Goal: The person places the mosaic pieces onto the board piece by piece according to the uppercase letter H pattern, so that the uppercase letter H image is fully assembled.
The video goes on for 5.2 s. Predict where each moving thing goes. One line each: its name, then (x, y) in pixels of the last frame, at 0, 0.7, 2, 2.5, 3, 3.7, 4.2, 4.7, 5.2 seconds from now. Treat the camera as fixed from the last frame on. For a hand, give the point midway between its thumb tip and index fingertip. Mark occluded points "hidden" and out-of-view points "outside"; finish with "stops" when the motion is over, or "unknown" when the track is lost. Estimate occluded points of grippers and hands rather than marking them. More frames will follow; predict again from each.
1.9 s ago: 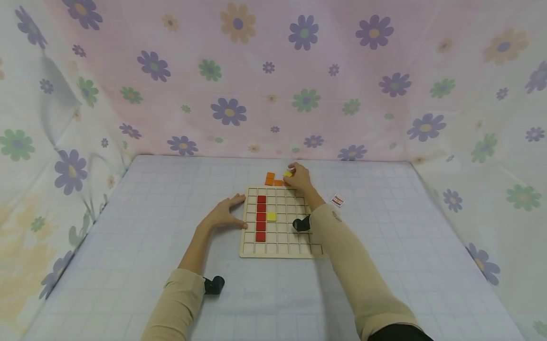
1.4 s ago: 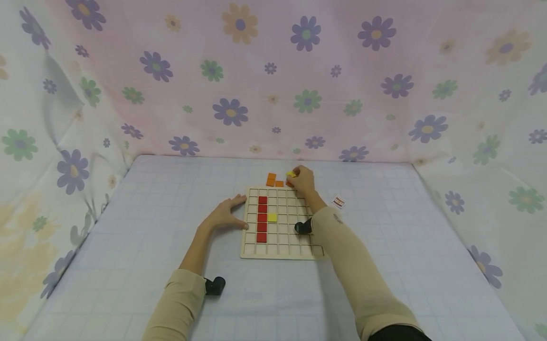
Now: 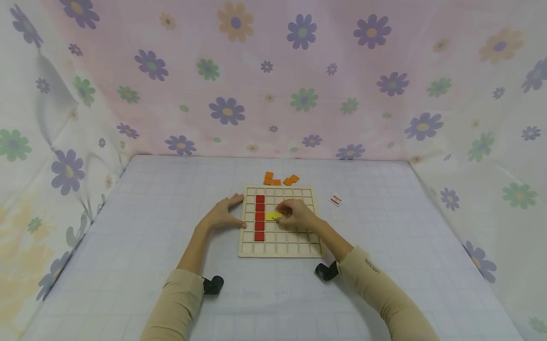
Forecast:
orange square tile: (294, 178) (294, 178) (295, 176) (296, 177) (290, 199) stops
right hand: (282, 217) (285, 218) (300, 176) (300, 178) (295, 199) (293, 200) (295, 181) (291, 180) (295, 178)

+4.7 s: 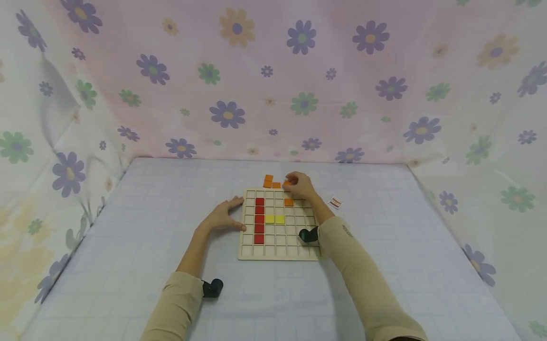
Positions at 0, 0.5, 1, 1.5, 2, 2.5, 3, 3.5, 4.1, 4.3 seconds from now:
orange square tile: (288, 183) (291, 181) (294, 187) (293, 196) (292, 206) (290, 211) stops
right hand: (290, 182) (295, 181) (298, 187) (297, 197) (296, 207) (296, 211) (294, 212) (288, 184) (283, 182) (288, 181)

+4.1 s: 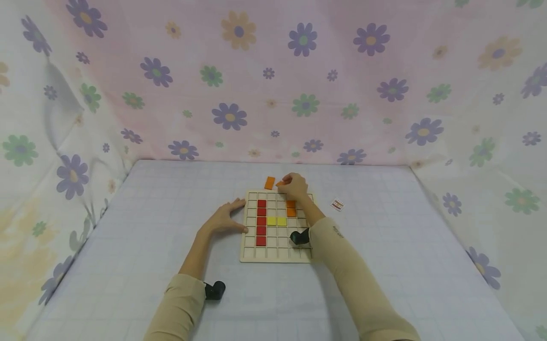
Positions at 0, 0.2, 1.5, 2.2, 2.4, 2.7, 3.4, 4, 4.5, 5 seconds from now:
orange square tile: (279, 185) (283, 183) (294, 198) (293, 216) (294, 218) stops
right hand: (284, 183) (289, 183) (301, 199) (299, 217) (299, 218) (297, 220) (296, 223) (291, 205) (274, 185) (268, 183)

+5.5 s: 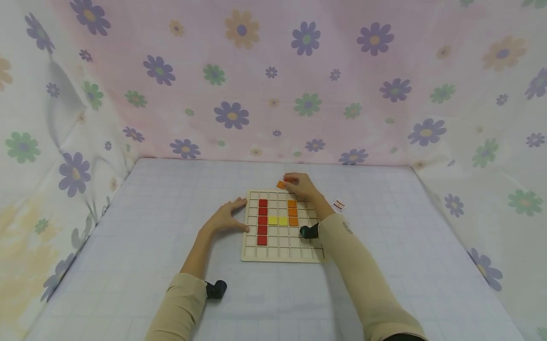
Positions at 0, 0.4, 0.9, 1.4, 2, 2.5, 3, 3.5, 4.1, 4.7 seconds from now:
orange square tile: (288, 183) (292, 181) (294, 182) (300, 198) (295, 224) (295, 230) stops
right hand: (290, 181) (297, 181) (299, 182) (306, 199) (301, 226) (300, 231) (298, 233) (298, 197) (286, 182) (287, 182)

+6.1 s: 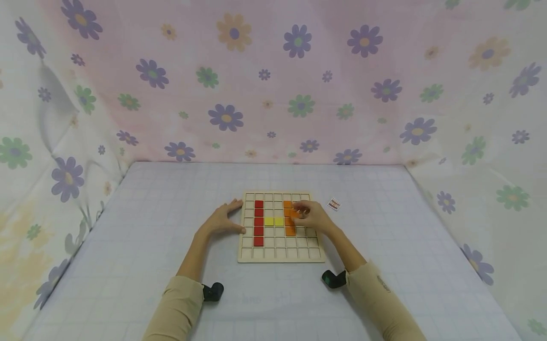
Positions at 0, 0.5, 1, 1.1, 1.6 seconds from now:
orange square tile: (293, 214) (293, 230) (292, 232) (292, 233) hidden
right hand: (297, 215) (296, 231) (295, 233) (295, 235) unknown

